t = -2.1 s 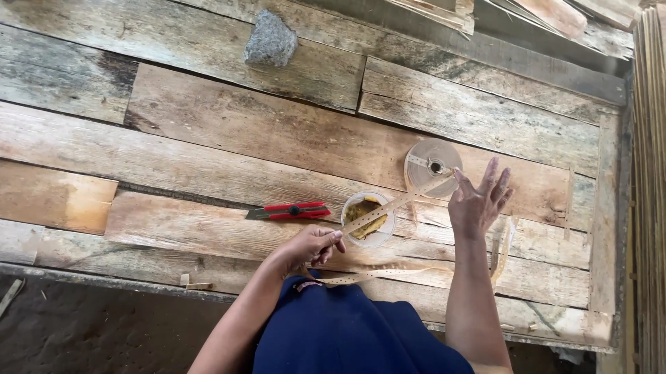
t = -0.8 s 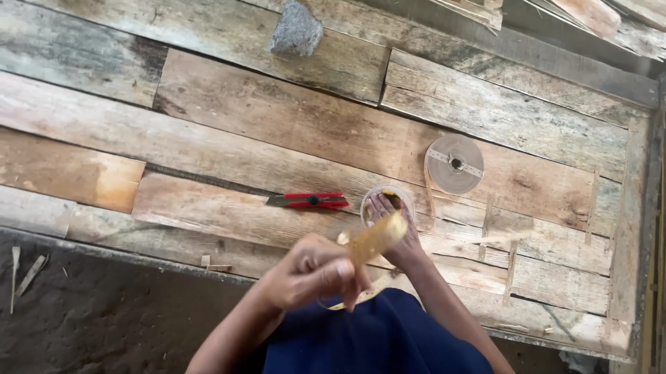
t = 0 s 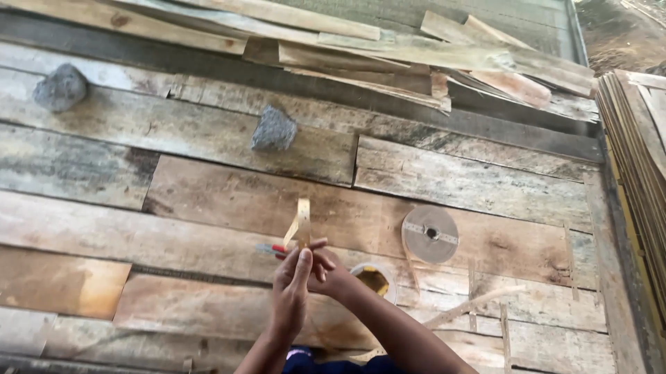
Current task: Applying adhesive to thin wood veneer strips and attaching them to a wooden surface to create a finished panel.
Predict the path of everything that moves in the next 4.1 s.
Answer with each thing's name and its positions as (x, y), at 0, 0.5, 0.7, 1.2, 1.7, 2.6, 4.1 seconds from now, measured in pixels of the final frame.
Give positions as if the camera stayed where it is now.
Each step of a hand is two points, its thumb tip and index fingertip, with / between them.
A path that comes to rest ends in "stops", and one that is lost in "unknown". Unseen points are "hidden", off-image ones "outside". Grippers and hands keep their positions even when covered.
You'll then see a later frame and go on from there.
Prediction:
red utility knife: (285, 251) (394, 137) (398, 114) (409, 105) stops
perforated paper tape strip: (303, 220) (366, 133) (375, 129) (381, 141) (393, 237) (390, 247) (384, 262)
left hand: (307, 252)/(326, 241) (376, 169)/(387, 162) (382, 162)/(392, 157) (380, 169)/(393, 163) (384, 258)/(405, 266) (363, 298)/(374, 315) (388, 316)/(392, 306)
right hand: (294, 268)/(291, 265) (392, 146)/(395, 138) (400, 135)/(401, 107) (418, 144)/(433, 137) (455, 216)/(451, 222) (409, 223)/(414, 224) (383, 254)/(380, 220)

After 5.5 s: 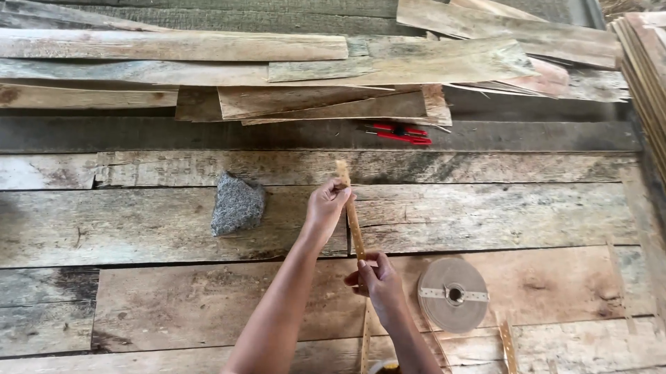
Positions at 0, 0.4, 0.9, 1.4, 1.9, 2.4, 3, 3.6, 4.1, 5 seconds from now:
left hand: (349, 192)/(352, 187) (349, 182)/(346, 178) (350, 180)/(344, 179) (352, 176)/(345, 177) (353, 177)/(345, 177) (351, 177)/(345, 172) (352, 193)/(357, 180) (353, 196)/(355, 178) stops
right hand: (361, 263)/(359, 259) (351, 266)/(364, 238) (349, 264)/(369, 237) (353, 264)/(372, 236) (355, 265)/(374, 237) (354, 267)/(373, 239) (352, 269)/(371, 239) (351, 269)/(359, 254) (355, 275)/(351, 284) (355, 274)/(352, 285)

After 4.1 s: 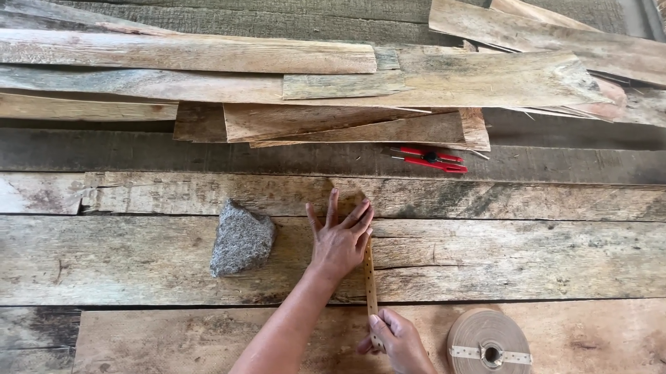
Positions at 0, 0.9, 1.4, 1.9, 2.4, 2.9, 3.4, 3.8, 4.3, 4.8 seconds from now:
left hand: (371, 232)/(372, 209) (370, 233)/(370, 208) (372, 241)/(376, 218) (374, 253)/(375, 223) (376, 263)/(374, 232) (372, 269)/(378, 245) (377, 281)/(376, 245) (377, 288)/(380, 261) (377, 297)/(377, 263) (378, 320)/(377, 266)
right hand: (373, 319)/(368, 330) (371, 317)/(368, 329) (369, 314)/(364, 327) (369, 316)/(364, 329) (368, 316)/(365, 330) (371, 323)/(365, 338) (370, 325)/(365, 342) (368, 326)/(362, 344) (367, 329)/(365, 345) (369, 334)/(366, 349)

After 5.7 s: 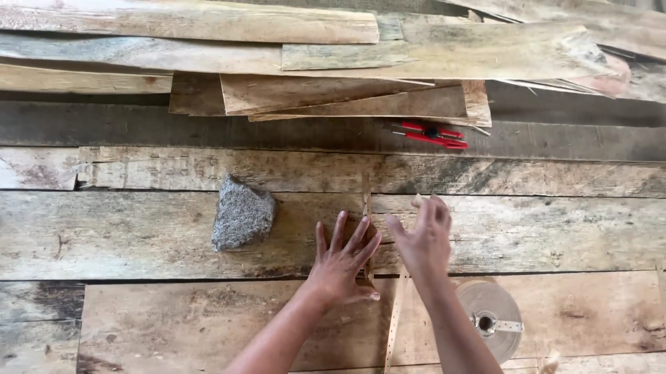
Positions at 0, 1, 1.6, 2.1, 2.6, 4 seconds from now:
perforated paper tape strip: (398, 301) (394, 275) (391, 297) (397, 361) outside hidden
left hand: (377, 296)/(379, 235) (380, 296)/(380, 237) (380, 306)/(366, 250) (376, 309)/(371, 237) (378, 287)/(365, 227) (419, 194)/(406, 161)
right hand: (383, 217)/(417, 205) (357, 189)/(419, 157) (357, 228)/(402, 190) (374, 257)/(397, 230) (366, 299)/(398, 254) (400, 326)/(406, 304)

